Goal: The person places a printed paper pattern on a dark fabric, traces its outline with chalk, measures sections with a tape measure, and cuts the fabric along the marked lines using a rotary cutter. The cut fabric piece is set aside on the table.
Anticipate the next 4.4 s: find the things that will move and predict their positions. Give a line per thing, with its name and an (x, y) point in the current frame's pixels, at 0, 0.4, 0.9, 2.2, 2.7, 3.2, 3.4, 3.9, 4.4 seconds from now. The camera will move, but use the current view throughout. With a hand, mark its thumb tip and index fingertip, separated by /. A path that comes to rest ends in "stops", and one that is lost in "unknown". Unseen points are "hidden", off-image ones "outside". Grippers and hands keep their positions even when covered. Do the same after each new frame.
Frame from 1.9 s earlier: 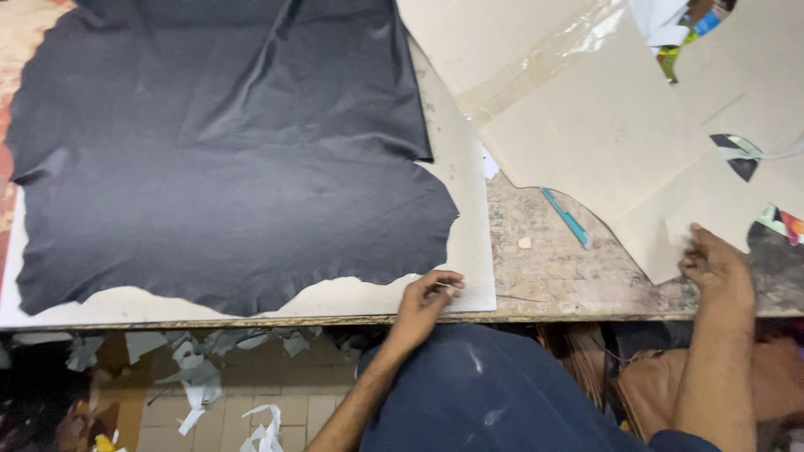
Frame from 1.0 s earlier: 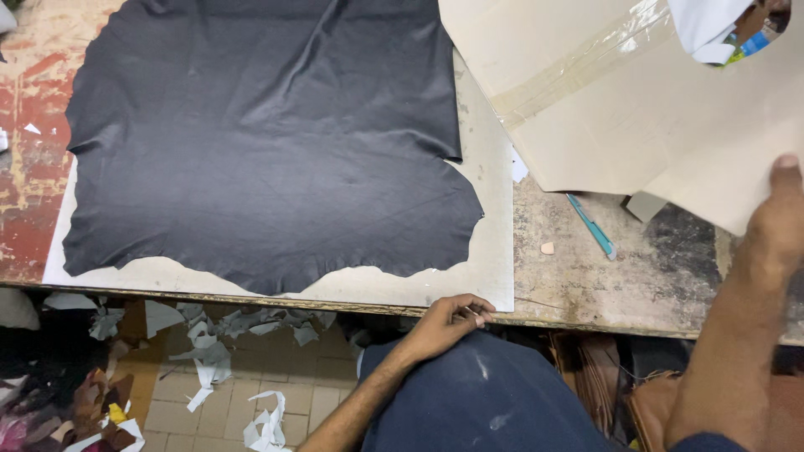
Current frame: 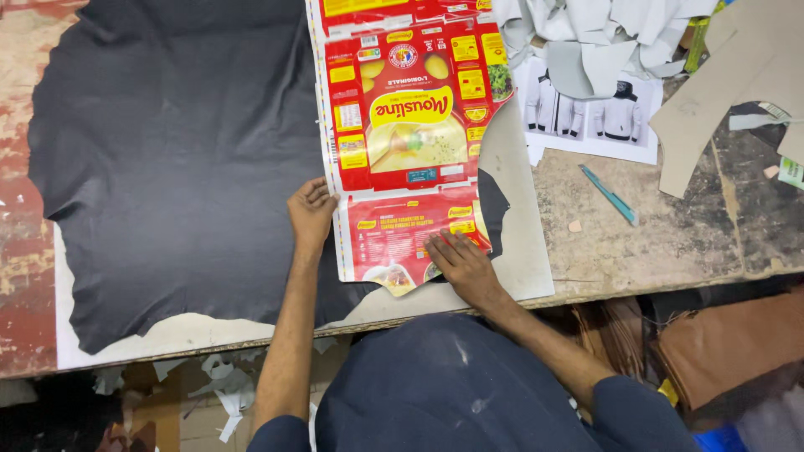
cardboard pattern with red printed side: (412, 113) (401, 117) (394, 112) (392, 109) (402, 85) (393, 91) (393, 89) (396, 97) (398, 122)
left hand: (339, 192)/(332, 175) (336, 179)/(327, 166) (330, 179)/(323, 168) (344, 175)/(370, 171) (320, 151)/(341, 150) (351, 166)/(345, 153) (352, 167)/(344, 155) (349, 176)/(341, 162) (323, 199)/(349, 191)
right hand: (445, 261)/(431, 240) (444, 240)/(427, 218) (413, 269)/(408, 224) (449, 204)/(441, 198) (415, 85)/(423, 81) (469, 161)/(478, 145) (471, 169)/(476, 160) (472, 169)/(476, 153) (481, 186)/(462, 179)

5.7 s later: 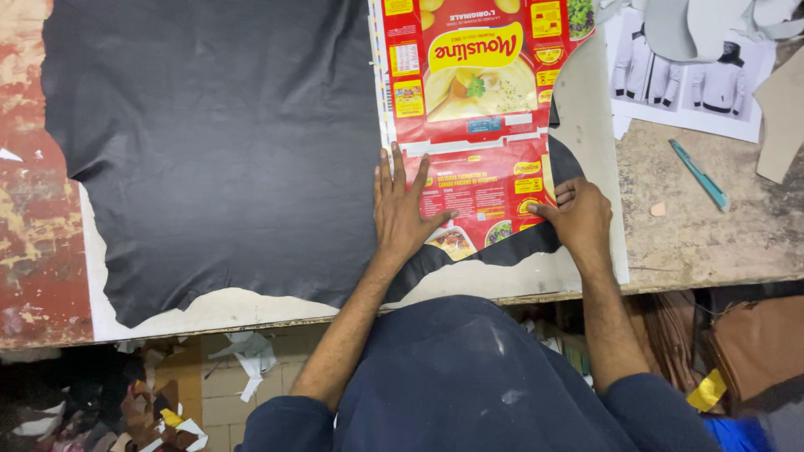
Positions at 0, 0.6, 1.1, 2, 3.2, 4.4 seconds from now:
small pale tailor's chalk: (658, 210) (658, 210) (658, 210) (658, 210) (658, 210) (604, 228)
left hand: (457, 214)/(424, 152) (470, 222)/(483, 193) (483, 232)/(488, 181) (525, 208)/(502, 146) (524, 210)/(504, 148) (483, 234)/(486, 173)
right hand: (529, 207)/(559, 197) (477, 266)/(469, 249) (478, 265)/(474, 256) (539, 133)/(547, 139) (533, 128)/(543, 127) (590, 222)/(592, 217)

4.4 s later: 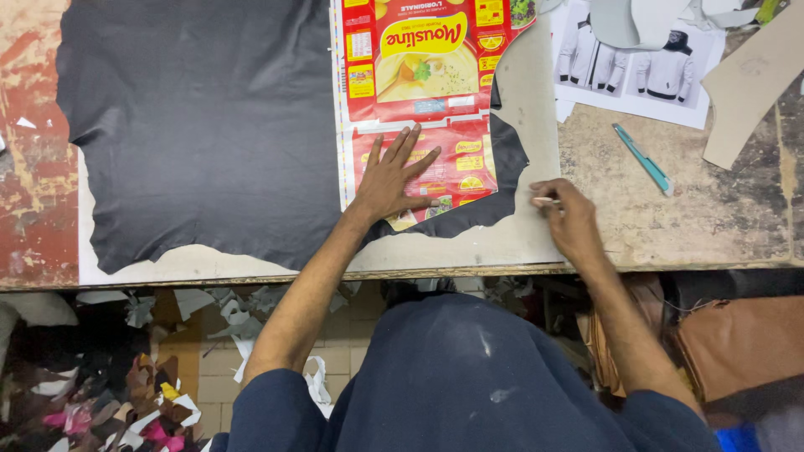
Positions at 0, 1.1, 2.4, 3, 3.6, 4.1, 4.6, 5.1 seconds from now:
small pale tailor's chalk: (543, 201) (404, 224) (560, 183) (478, 189) (345, 207) (336, 194) (370, 221) (329, 185)
left hand: (436, 208)/(439, 149) (429, 199)/(438, 157) (434, 199)/(440, 156) (413, 193)/(428, 155) (371, 183)/(415, 155) (367, 183)/(420, 167) (381, 169)/(415, 163) (399, 159)/(429, 135)
right hand: (542, 200)/(543, 195) (415, 232)/(406, 222) (558, 182)/(557, 178) (478, 191)/(480, 180) (362, 212)/(352, 202) (354, 206)/(345, 197) (379, 228)/(384, 218) (335, 189)/(342, 179)

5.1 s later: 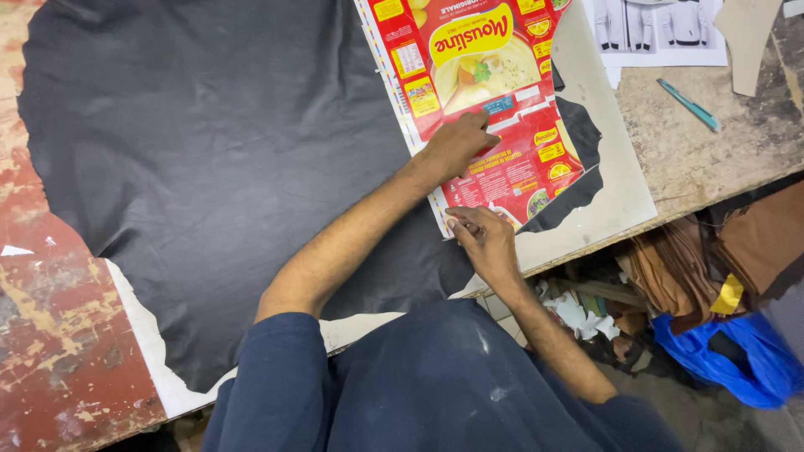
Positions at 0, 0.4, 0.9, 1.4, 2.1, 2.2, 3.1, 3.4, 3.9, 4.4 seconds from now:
cardboard pattern with red printed side: (475, 69) (477, 62) (476, 64) (480, 65) (477, 59) (479, 57) (484, 9) (481, 7) (485, 1) (474, 4)
small pale tailor's chalk: (451, 221) (444, 225) (444, 224) (422, 155) (469, 249) (476, 239) (580, 172) (589, 173) (619, 156) (604, 149)
left hand: (468, 171)/(499, 141) (462, 168)/(487, 80) (460, 150)/(489, 77) (476, 109)/(491, 93) (430, 139)/(493, 90) (430, 136)/(491, 92) (541, 156)/(548, 105) (544, 157)/(545, 108) (548, 161)/(558, 107) (539, 171)/(560, 121)
right hand: (449, 223)/(450, 210) (444, 231)/(448, 218) (444, 232)/(449, 219) (420, 161)/(428, 153) (469, 254)/(476, 248) (477, 244)/(484, 237) (571, 178)/(581, 173) (568, 183)/(585, 169) (613, 157)/(621, 155) (596, 151)/(607, 149)

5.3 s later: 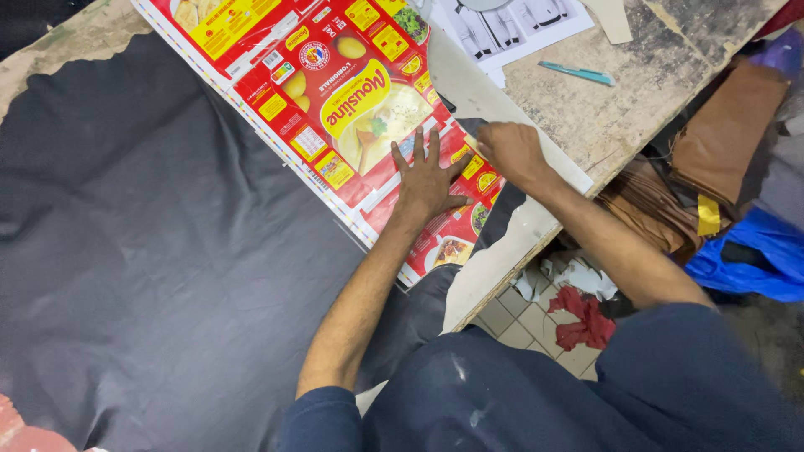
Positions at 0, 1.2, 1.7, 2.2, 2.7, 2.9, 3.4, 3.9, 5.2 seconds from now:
cardboard pattern with red printed side: (352, 98) (360, 122) (356, 127) (203, 231) (192, 249) (182, 263) (171, 261) (157, 260) (155, 245)
small pale tailor's chalk: hidden (504, 172) (524, 174) stops
left hand: (471, 206)/(468, 155) (404, 225)/(392, 184) (385, 187)/(348, 150) (213, 346)/(152, 319) (210, 336)/(157, 333) (208, 342)/(151, 338) (207, 339)/(154, 338) (212, 343)/(160, 344) (212, 339)/(163, 338)
right hand: (478, 146)/(485, 142) (481, 206)/(497, 158) (443, 214)/(446, 177) (325, 380)/(283, 385) (360, 395)/(345, 351) (361, 393)/(352, 339) (350, 396)/(349, 338) (349, 387)/(351, 330) (347, 376)/(348, 325)

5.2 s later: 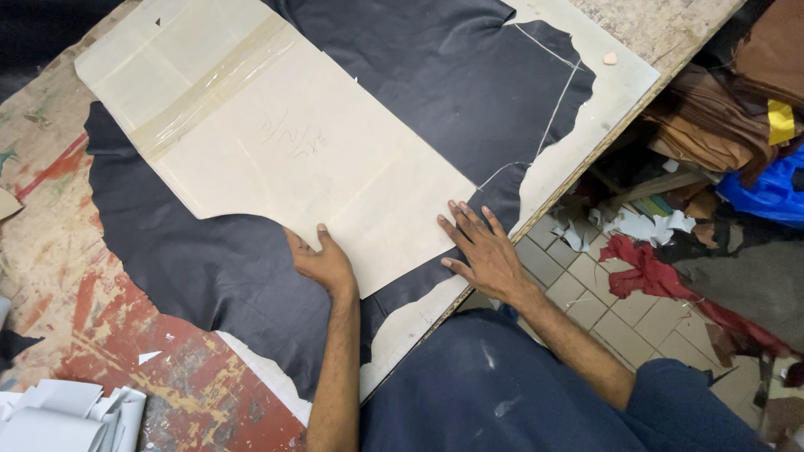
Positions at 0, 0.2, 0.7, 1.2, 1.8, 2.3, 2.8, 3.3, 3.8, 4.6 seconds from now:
cardboard pattern with red printed side: (279, 136) (278, 133) (283, 131) (284, 134) (305, 145) (313, 169) (314, 171) (320, 172) (313, 181) (326, 193)
small pale tailor's chalk: (609, 58) (609, 58) (609, 58) (609, 58) (591, 81) (488, 188) (468, 215) (475, 193) (476, 202) hidden
left hand: (322, 228)/(283, 225) (321, 228)/(284, 227) (365, 225)/(335, 195) (430, 225)/(399, 188) (427, 223)/(389, 193) (429, 230)/(388, 205) (372, 267)/(319, 283) (374, 269)/(325, 281) (371, 273)/(347, 255) (432, 267)/(358, 240)
right hand: (441, 264)/(440, 219) (441, 263)/(440, 218) (442, 261)/(441, 217) (447, 269)/(442, 227) (598, 94)/(590, 81) (488, 184)/(475, 177) (469, 204)/(446, 198) (466, 195)/(458, 191) (471, 197)/(465, 197) (468, 212)/(460, 218)

